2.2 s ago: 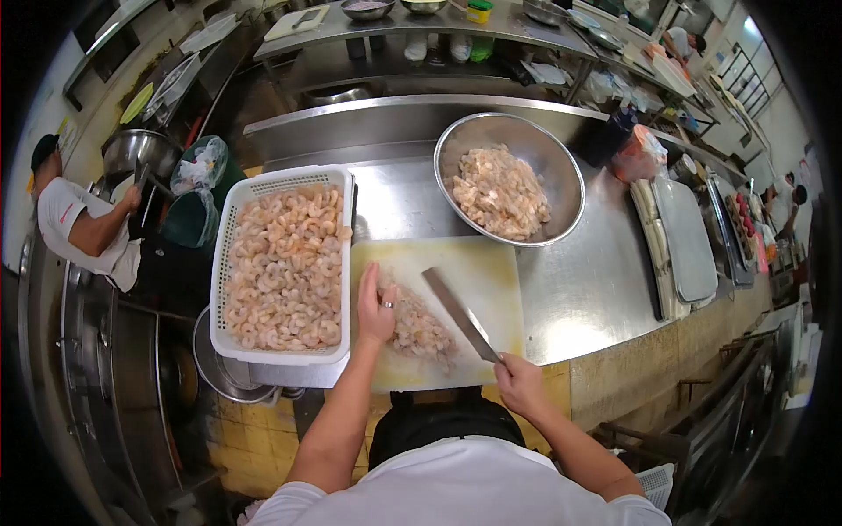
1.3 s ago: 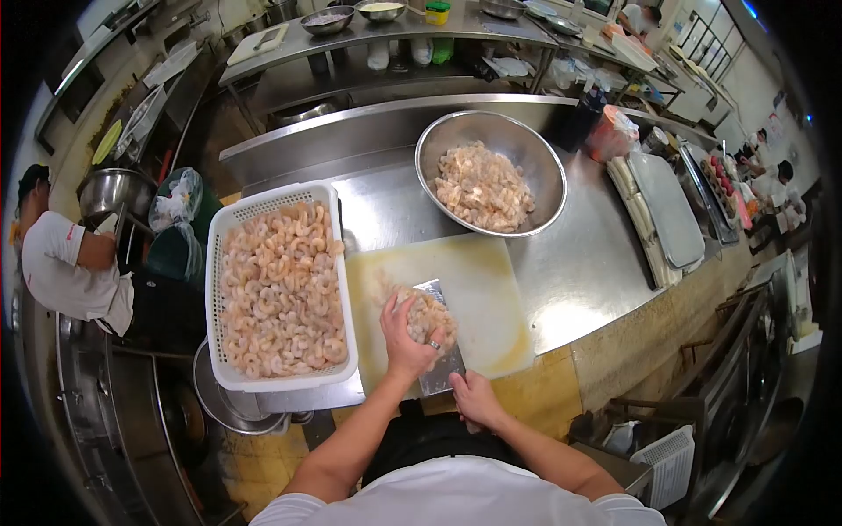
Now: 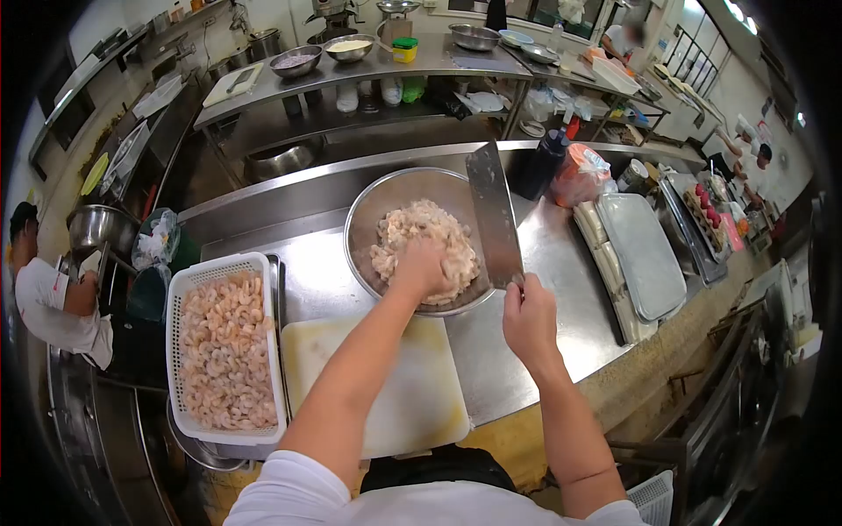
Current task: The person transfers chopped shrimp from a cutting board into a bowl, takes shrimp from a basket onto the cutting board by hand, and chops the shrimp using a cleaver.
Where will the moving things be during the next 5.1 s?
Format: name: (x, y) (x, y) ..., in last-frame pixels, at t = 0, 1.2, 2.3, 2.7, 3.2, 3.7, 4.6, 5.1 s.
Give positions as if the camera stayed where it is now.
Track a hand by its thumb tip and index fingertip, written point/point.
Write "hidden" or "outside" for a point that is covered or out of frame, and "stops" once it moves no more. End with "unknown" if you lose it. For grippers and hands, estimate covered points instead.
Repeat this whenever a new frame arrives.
steel cleaver: (495, 218) (422, 297) (398, 379) (380, 398) (367, 422) (368, 388) (471, 279) (464, 286)
small bunch of chopped shrimp scraps: hidden (331, 375) (349, 412) (344, 416) (342, 413) (343, 357) hidden hidden
left hand: (443, 282)/(443, 254) (396, 341)/(392, 333) (353, 426)/(341, 408) (350, 436)/(312, 407) (346, 423)/(313, 400) (345, 363)/(313, 336) (381, 301)/(375, 286) (392, 306)/(397, 284)
right hand: (511, 287)/(516, 295) (458, 372)/(465, 376) (432, 413)/(442, 419) (420, 420)/(433, 423) (398, 453)/(408, 456) (397, 435)/(412, 446) (497, 333)/(501, 345) (488, 344)/(491, 356)

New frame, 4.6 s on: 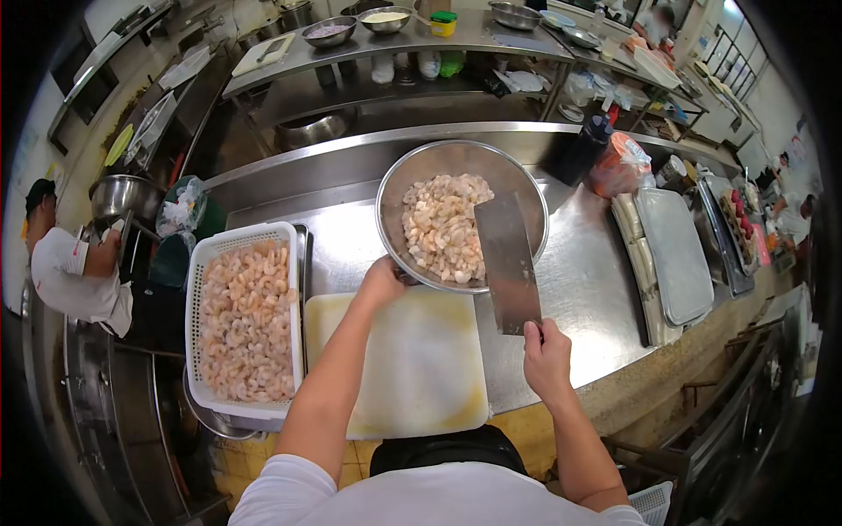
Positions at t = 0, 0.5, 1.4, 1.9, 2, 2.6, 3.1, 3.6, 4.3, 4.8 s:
steel cleaver: (508, 264) (500, 271) (496, 288) (510, 286) (511, 287) (431, 319) (379, 366) (401, 367) (437, 359) (421, 365)
handful of peeled shrimp: hidden hidden hidden hidden hidden hidden (284, 328) (282, 346) (391, 374) (391, 374)
left hand: (411, 278)/(405, 262) (422, 284)/(429, 262) (390, 275)/(396, 273) (396, 216)/(398, 214) (433, 208)/(439, 201) (279, 338)/(262, 309) (290, 338)/(276, 313) (275, 334)/(275, 328) (328, 357)/(317, 336) (264, 372)/(254, 352)
right hand: (530, 324)/(532, 336) (519, 335)/(521, 347) (513, 349)/(515, 360) (525, 351)/(526, 361) (527, 352)/(527, 362) (463, 381)/(468, 393) (411, 421)/(419, 431) (428, 417)/(433, 428) (460, 404)/(469, 405) (445, 411)/(453, 413)

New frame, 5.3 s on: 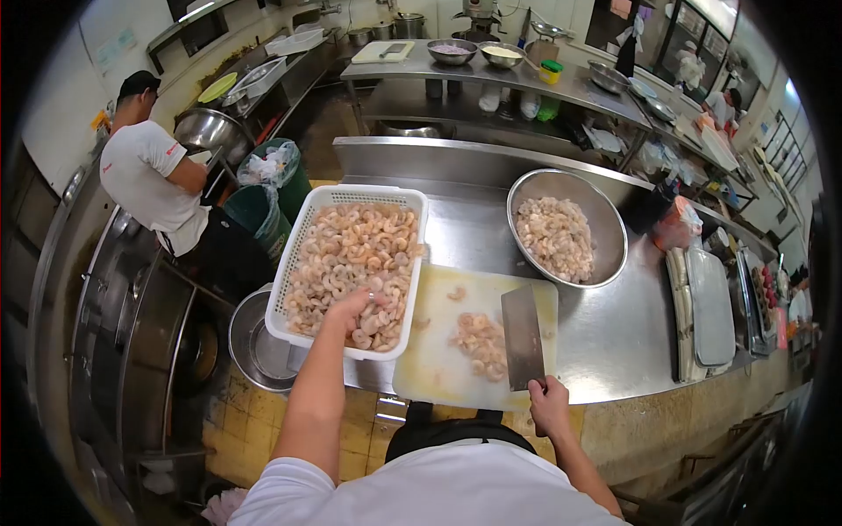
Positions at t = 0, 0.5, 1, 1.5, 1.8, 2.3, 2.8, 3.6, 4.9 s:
steel cleaver: (522, 338) (558, 329) (527, 327) (498, 339) (506, 336) (510, 333) (514, 332) (537, 342) (541, 343)
handful of peeled shrimp: (374, 313) (438, 299) (469, 335) (469, 335) (469, 335) (469, 335) hidden hidden hidden
handful of peeled shrimp: hidden hidden hidden (360, 329) (371, 324) (399, 293) (465, 320) hidden hidden
left hand: (388, 301)/(387, 293) (455, 290)/(456, 280) (456, 306)/(458, 294) (377, 332)/(364, 302) (382, 323)/(385, 313) (413, 286)/(416, 276) (462, 295)/(458, 277) (557, 249)/(558, 242) (570, 249)/(566, 242)
right hand: (533, 382)/(536, 387) (569, 374)/(570, 375) (544, 371)/(545, 360) (511, 386)/(518, 377) (521, 384)/(526, 390) (526, 379)/(530, 388) (528, 379)/(531, 386) (551, 386)/(553, 399) (554, 386)/(556, 398)

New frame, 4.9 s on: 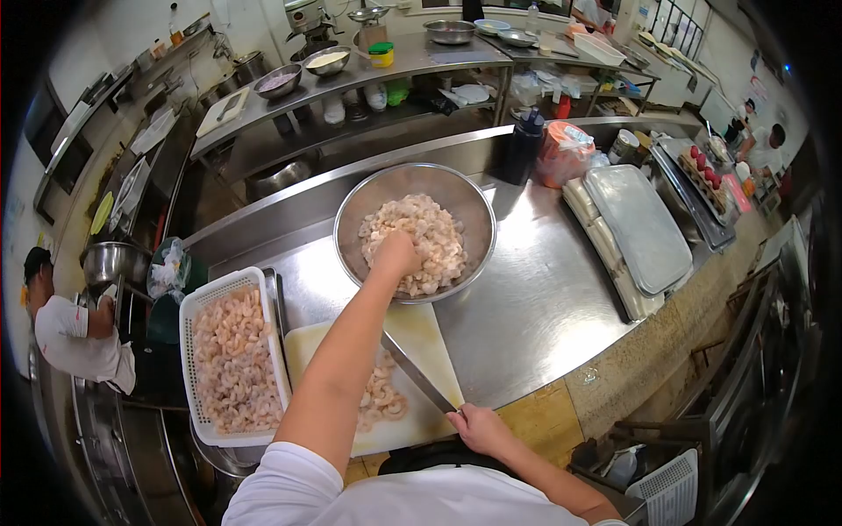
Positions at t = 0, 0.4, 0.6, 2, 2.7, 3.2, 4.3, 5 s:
steel cleaver: (418, 373) (419, 371) (424, 374) (422, 372) (420, 371) (419, 372) (409, 372) (381, 361)
left hand: (418, 257)/(413, 249) (414, 236)/(422, 220) (420, 238)/(428, 227) (416, 249)/(408, 246) (417, 257)/(414, 257) (400, 225)/(398, 225) (335, 328)/(331, 322) (339, 403)/(319, 384)
right hand: (449, 414)/(463, 420) (453, 411)/(465, 417) (452, 412)/(465, 418) (453, 413)/(466, 419) (453, 413)/(466, 418) (451, 413)/(465, 418) (446, 412)/(454, 412) (417, 403)/(425, 403)

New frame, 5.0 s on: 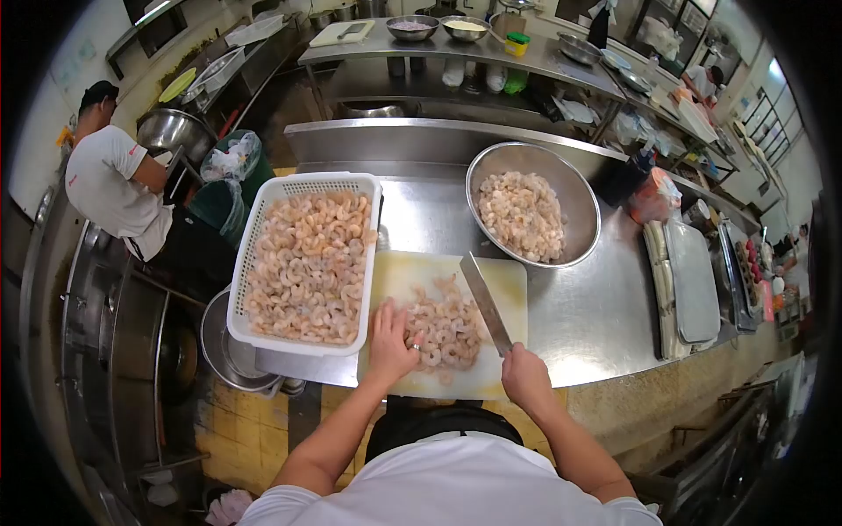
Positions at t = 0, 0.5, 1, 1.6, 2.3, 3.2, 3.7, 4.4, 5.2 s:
steel cleaver: (485, 304) (476, 305) (485, 306) (482, 313) (473, 312) (493, 307) (486, 304) (471, 295) (452, 292)
left hand: (420, 335)/(405, 310) (449, 360)/(433, 323) (468, 340)/(469, 328) (464, 335)/(463, 328) (445, 321)/(438, 313) (432, 271)/(434, 260) (453, 308)/(455, 301) (450, 312)/(448, 307) (440, 312)/(438, 308)
right hand: (506, 353)/(511, 357) (496, 348)/(503, 352) (506, 350)/(511, 354) (506, 360)/(507, 360) (499, 361)/(502, 357) (510, 360)/(517, 362) (511, 356)/(514, 355) (498, 340)/(502, 339) (478, 340)/(484, 337)

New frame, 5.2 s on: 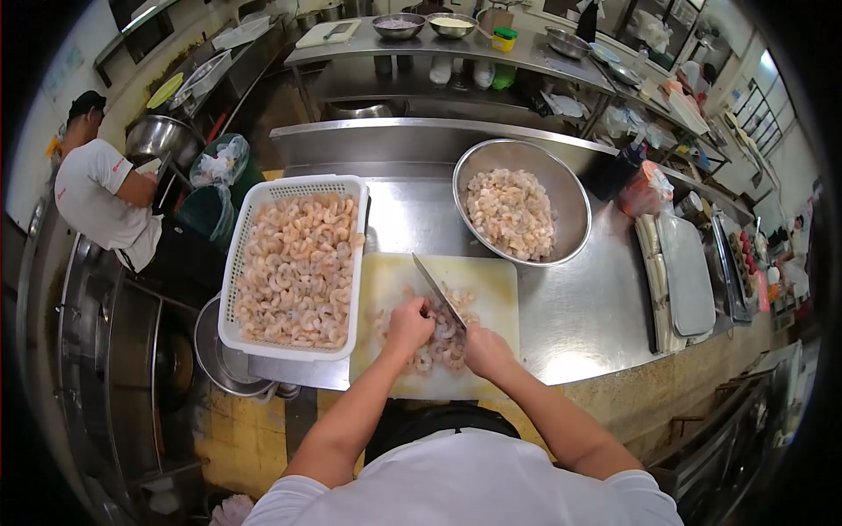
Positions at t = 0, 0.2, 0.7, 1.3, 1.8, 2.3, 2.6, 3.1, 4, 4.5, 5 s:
steel cleaver: (441, 293) (456, 299) (474, 303) (445, 287) (445, 307) (444, 314) (451, 315) (445, 311) (439, 293) (439, 310) (436, 309)
left hand: (430, 313)/(427, 310) (428, 312)/(425, 310) (434, 317)/(432, 310) (443, 329)/(442, 320) (444, 337)/(443, 329) (435, 333)/(431, 329) (434, 333)/(431, 327) (433, 336)/(431, 328) (447, 369)/(448, 360) (448, 358)/(443, 353) (444, 358)/(441, 353)
right hand: (469, 341)/(474, 338) (485, 341)/(491, 338) (501, 348)/(505, 347) (472, 334)/(478, 333) (478, 360)/(480, 358) (475, 365)/(479, 360) (481, 365)/(486, 363) (475, 353)/(481, 352) (470, 343)/(475, 337) (467, 358)/(474, 355) (460, 353)/(468, 351)

